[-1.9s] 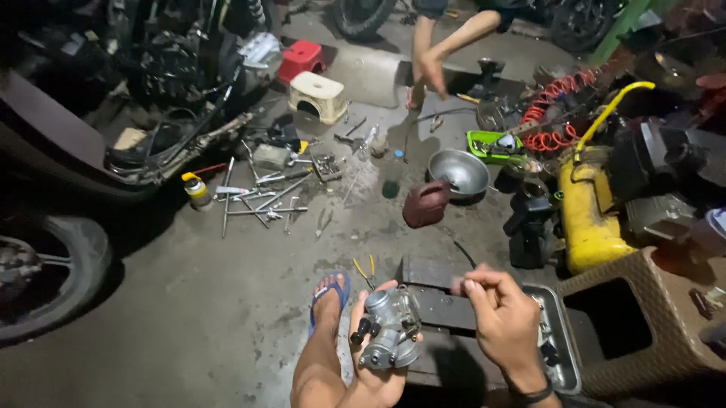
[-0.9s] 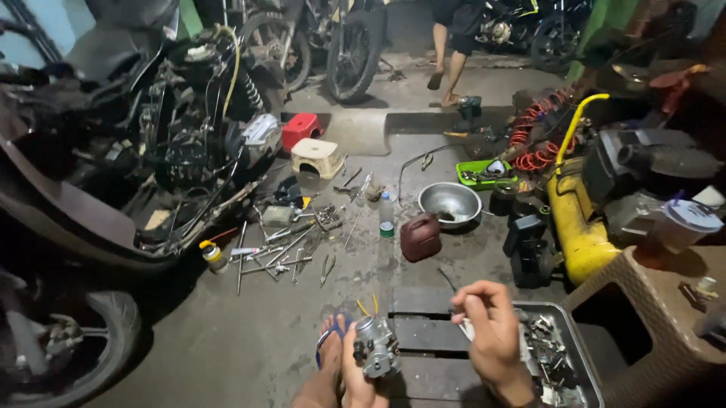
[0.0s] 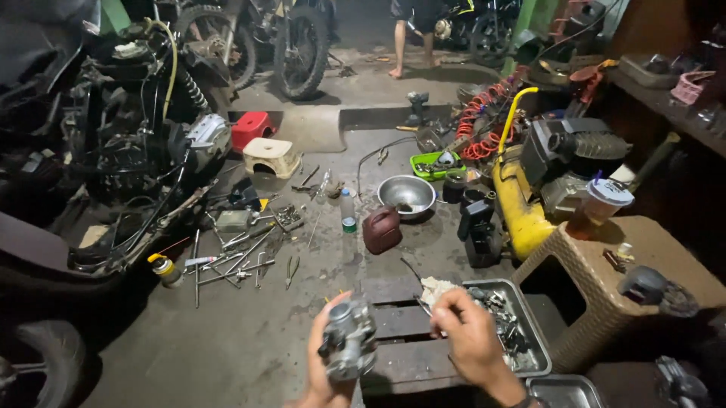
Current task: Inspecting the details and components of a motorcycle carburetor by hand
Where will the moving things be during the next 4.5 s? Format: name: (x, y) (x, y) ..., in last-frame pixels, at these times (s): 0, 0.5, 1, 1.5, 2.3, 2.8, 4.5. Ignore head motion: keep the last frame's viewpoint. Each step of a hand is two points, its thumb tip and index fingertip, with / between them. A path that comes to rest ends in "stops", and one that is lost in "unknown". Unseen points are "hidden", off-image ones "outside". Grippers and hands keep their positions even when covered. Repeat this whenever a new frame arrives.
silver motorcycle carburetor: (348, 338) (391, 314) (392, 301) (389, 296) (388, 295) (394, 308) (388, 299)
left hand: (332, 314)/(349, 294) (374, 292)/(392, 289) (380, 282)/(396, 281) (378, 277)/(393, 276) (382, 279)/(389, 277) (382, 290)/(395, 293) (376, 274)/(393, 279)
right hand: (438, 311)/(435, 321) (432, 290)/(430, 300) (420, 276)/(416, 276) (419, 281)/(416, 286) (411, 288)/(408, 290) (417, 287)/(408, 289) (428, 280)/(422, 280)

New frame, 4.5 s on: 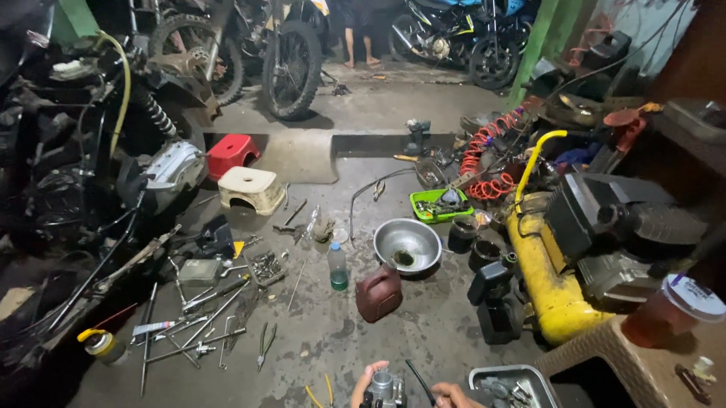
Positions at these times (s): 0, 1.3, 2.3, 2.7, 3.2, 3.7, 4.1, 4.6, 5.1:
silver motorcycle carburetor: (385, 391) outside outside outside outside outside outside outside outside
left hand: (370, 357)/(391, 360) (351, 381)/(369, 377) (340, 402)/(361, 387) (342, 402)/(362, 387) outside/(366, 391) outside/(372, 403) outside outside/(376, 401) outside
right hand: (442, 394)/(433, 390) outside/(437, 401) outside outside/(430, 407) outside outside outside outside outside

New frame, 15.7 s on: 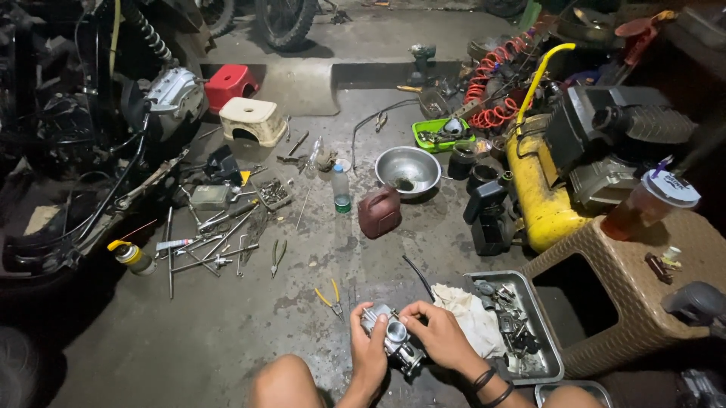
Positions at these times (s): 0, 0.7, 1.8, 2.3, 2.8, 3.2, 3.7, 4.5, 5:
silver motorcycle carburetor: (394, 338) (394, 341) (393, 345) (389, 351) (384, 362) (382, 379) (416, 396) (415, 384) (418, 384)
left hand: (382, 317)/(375, 306) (383, 319)/(376, 309) (382, 324)/(375, 313) (376, 329)/(370, 317) (364, 340)/(361, 329) (358, 355)/(357, 343) (392, 365)/(392, 353) (389, 350)/(392, 344) (395, 348)/(398, 344)
right hand: (403, 318)/(402, 321) (403, 319)/(401, 323) (399, 322)/(398, 324) (397, 326)/(395, 330) (411, 331)/(408, 335) (433, 341)/(430, 344) (463, 356)/(450, 338) (469, 341)/(459, 341) (468, 348)/(457, 347)

